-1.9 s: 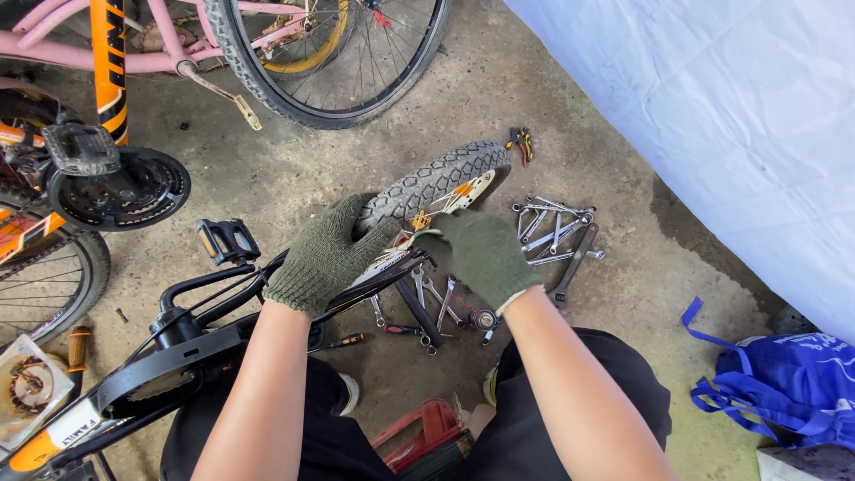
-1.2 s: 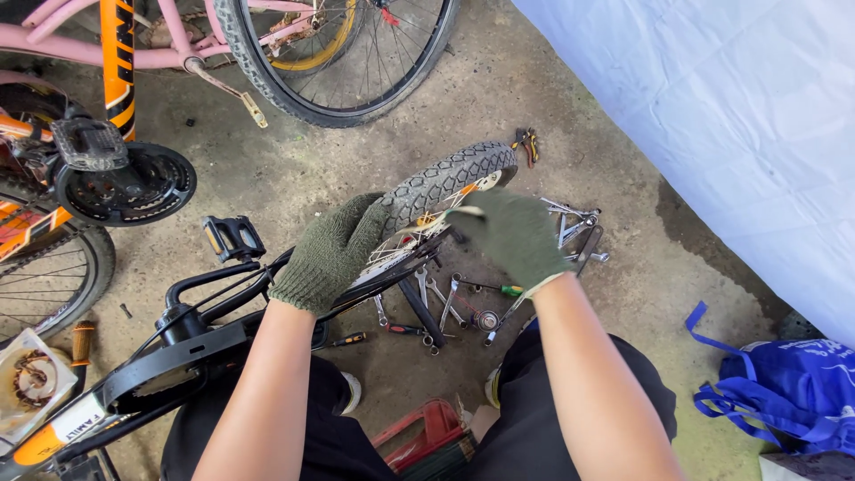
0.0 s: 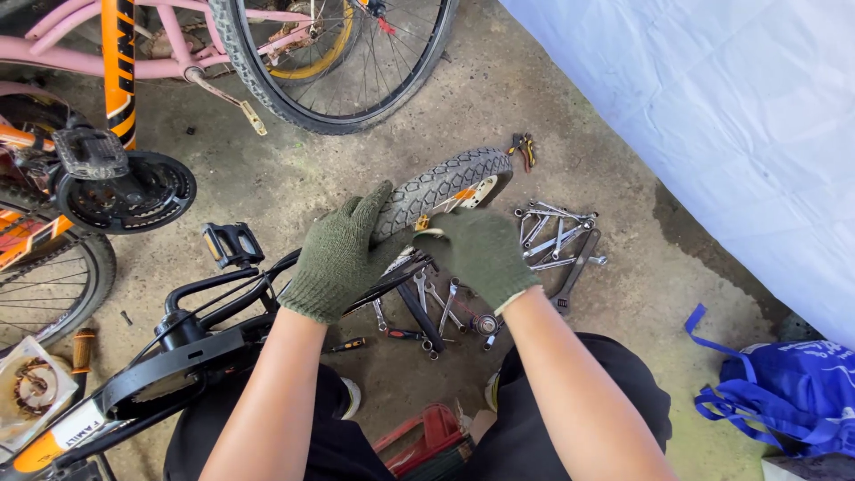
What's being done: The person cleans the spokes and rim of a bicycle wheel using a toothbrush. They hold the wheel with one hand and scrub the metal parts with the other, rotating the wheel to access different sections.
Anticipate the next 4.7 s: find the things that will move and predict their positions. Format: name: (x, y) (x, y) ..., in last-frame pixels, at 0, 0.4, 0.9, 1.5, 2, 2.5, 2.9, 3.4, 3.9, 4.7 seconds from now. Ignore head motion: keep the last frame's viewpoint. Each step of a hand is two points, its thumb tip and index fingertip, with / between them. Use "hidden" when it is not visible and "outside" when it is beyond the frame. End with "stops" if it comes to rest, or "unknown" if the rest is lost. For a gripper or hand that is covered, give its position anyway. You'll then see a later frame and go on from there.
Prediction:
white and green toothbrush: (436, 232) (486, 208) (506, 196) (506, 195) (445, 229) (452, 245) (438, 245) (461, 235) (487, 209) (438, 242)
left hand: (401, 242)/(385, 186) (395, 241)/(379, 199) (385, 227)/(380, 203) (390, 229)/(387, 201) (389, 227)/(385, 203) (408, 251)/(391, 192) (399, 247)/(393, 190) (396, 242)/(395, 192) (394, 242)/(392, 189) (384, 226)/(394, 195)
right hand: (423, 240)/(436, 231) (464, 216)/(479, 209) (481, 208)/(497, 196) (481, 205)/(496, 200) (429, 238)/(450, 227) (436, 256)/(468, 250) (423, 266)/(432, 241) (443, 243)/(459, 234) (465, 219)/(482, 209) (431, 255)/(444, 238)

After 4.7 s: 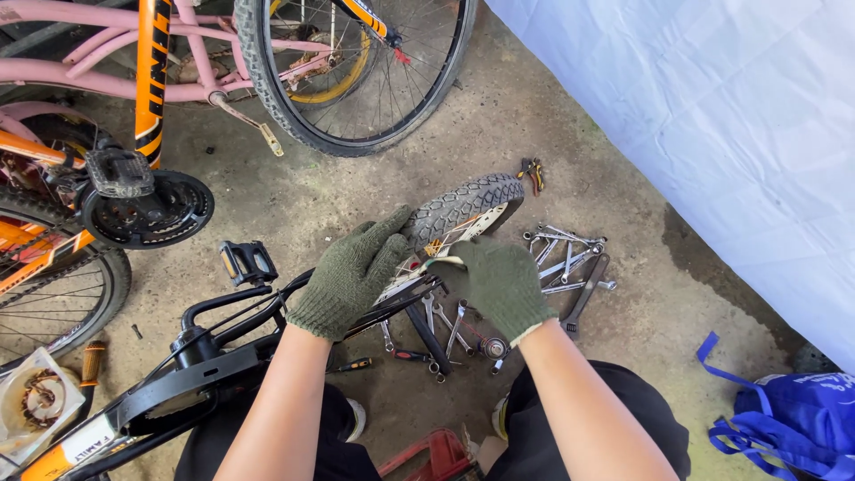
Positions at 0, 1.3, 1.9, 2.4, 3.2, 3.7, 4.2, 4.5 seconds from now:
white and green toothbrush: (450, 261) (499, 237) (502, 236) (444, 261) (496, 237) (461, 259) (478, 253) (469, 264)
left hand: (400, 245)/(410, 215) (405, 253)/(408, 218) (416, 267)/(404, 213) (418, 267)/(406, 214) (417, 268)/(405, 216) (404, 251)/(408, 217) stops
right hand: (443, 273)/(456, 257) (482, 244)/(497, 239) (502, 245)/(511, 242) (454, 271)/(451, 257) (481, 246)/(487, 239) (457, 272)/(462, 260) (473, 264)/(471, 253) (452, 276)/(453, 267)

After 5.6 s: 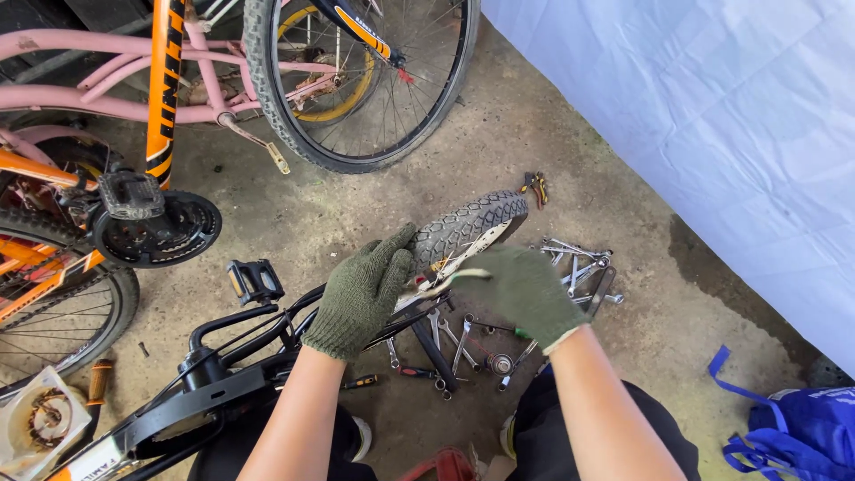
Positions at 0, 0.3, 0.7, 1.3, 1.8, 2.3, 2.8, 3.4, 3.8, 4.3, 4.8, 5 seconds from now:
white and green toothbrush: (474, 273) (488, 254) (472, 257) (523, 232) (505, 235) (471, 257) (465, 260) (483, 248) (450, 267) (465, 262) (485, 251) (478, 248)
left hand: (402, 254)/(412, 225) (403, 255)/(412, 227) (402, 255)/(412, 225) (400, 256)/(405, 228) (421, 269)/(405, 222) (409, 252)/(406, 226) (402, 249)/(403, 230) (402, 248)/(405, 230) (402, 248)/(405, 229) (404, 251)/(403, 229) (399, 251)/(400, 232) (394, 250)/(398, 229)
right hand: (463, 279)/(468, 271) (475, 266)/(482, 253) (459, 262)/(470, 255) (503, 238)/(510, 230) (489, 241)/(498, 233) (460, 266)/(471, 257) (455, 269)/(465, 258) (471, 256)/(480, 244) (451, 273)/(462, 265) (459, 263)/(477, 258) (473, 257)/(486, 249) (468, 255)/(481, 249)

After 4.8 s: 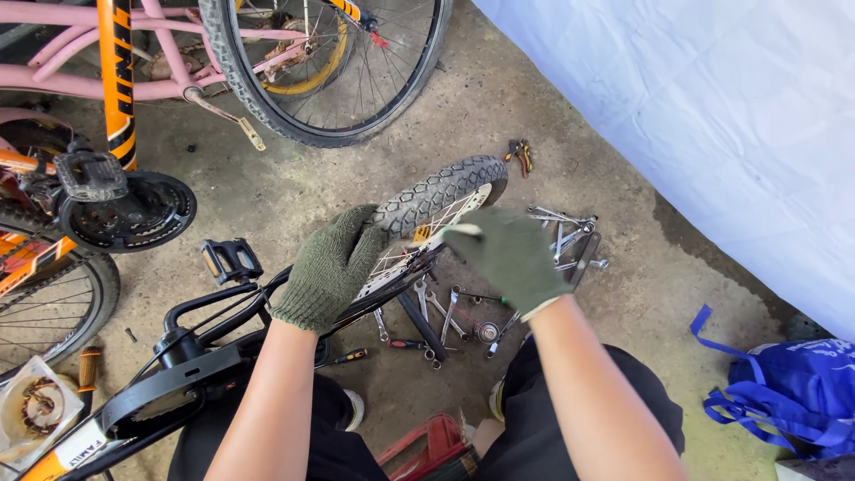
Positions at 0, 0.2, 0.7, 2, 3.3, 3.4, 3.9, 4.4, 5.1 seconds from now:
white and green toothbrush: (466, 228) (459, 225) (449, 234) (479, 216) (436, 244) (437, 241) (432, 244) (420, 251) (472, 220)
left hand: (376, 230)/(377, 211) (371, 230)/(376, 208) (397, 245)/(383, 194) (389, 229)/(384, 206) (392, 228)/(382, 212) (393, 229)/(383, 213) (390, 233)/(383, 192) (403, 243)/(396, 201) (400, 248)/(388, 200)
right hand: (454, 234)/(468, 226) (449, 233)/(462, 226) (443, 243)/(454, 227) (466, 222)/(469, 217) (438, 250)/(443, 235) (437, 251)/(439, 234) (421, 251)/(419, 233) (418, 259)/(421, 243) (457, 232)/(461, 220)

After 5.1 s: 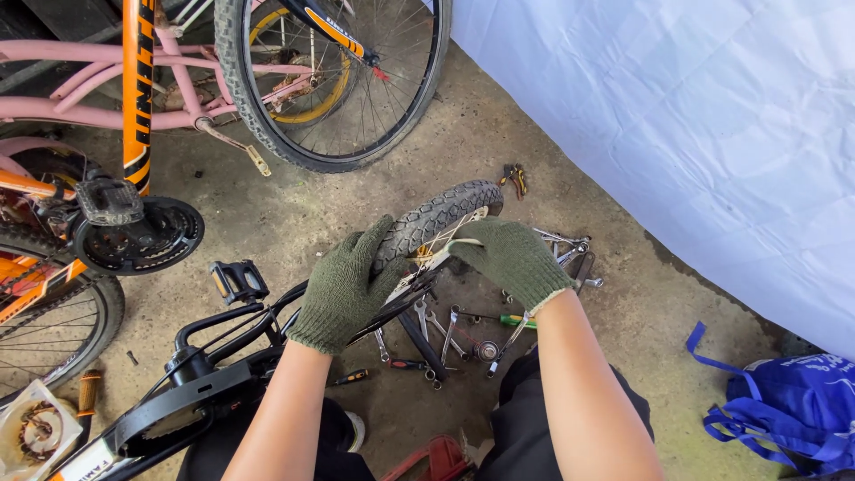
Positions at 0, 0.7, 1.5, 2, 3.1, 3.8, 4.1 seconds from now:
white and green toothbrush: (468, 240) (463, 247) (462, 238) (461, 268) (464, 242) (450, 250) (489, 229)
right hand: (453, 252)/(457, 240) (457, 249)/(461, 241) (452, 246)/(462, 241) (447, 284)/(443, 264) (455, 246)/(459, 240) (445, 252)/(450, 243) (474, 235)/(477, 227)

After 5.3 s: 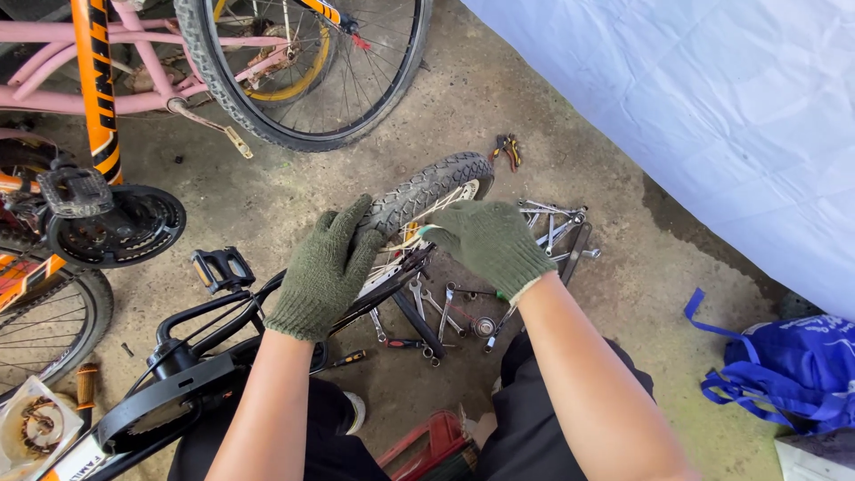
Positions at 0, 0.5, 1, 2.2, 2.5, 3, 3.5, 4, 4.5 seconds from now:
white and green toothbrush: (433, 228) (444, 223) (466, 211) (470, 213) (481, 199) (472, 204) (438, 224) (435, 232) (446, 228)
left hand: (375, 239)/(369, 202) (372, 238)/(366, 205) (366, 236)/(359, 220) (371, 233)/(356, 240) (375, 235)/(355, 240) (375, 235)/(354, 244) (370, 235)/(352, 244) (394, 245)/(366, 199) (390, 247)/(364, 213)
right hand: (433, 226)/(438, 218) (437, 224)/(445, 217) (451, 217)/(457, 211) (454, 221)/(465, 212) (463, 208)/(475, 199) (456, 209)/(471, 202) (429, 225)/(439, 219) (427, 239)/(438, 228) (438, 227)/(450, 218)

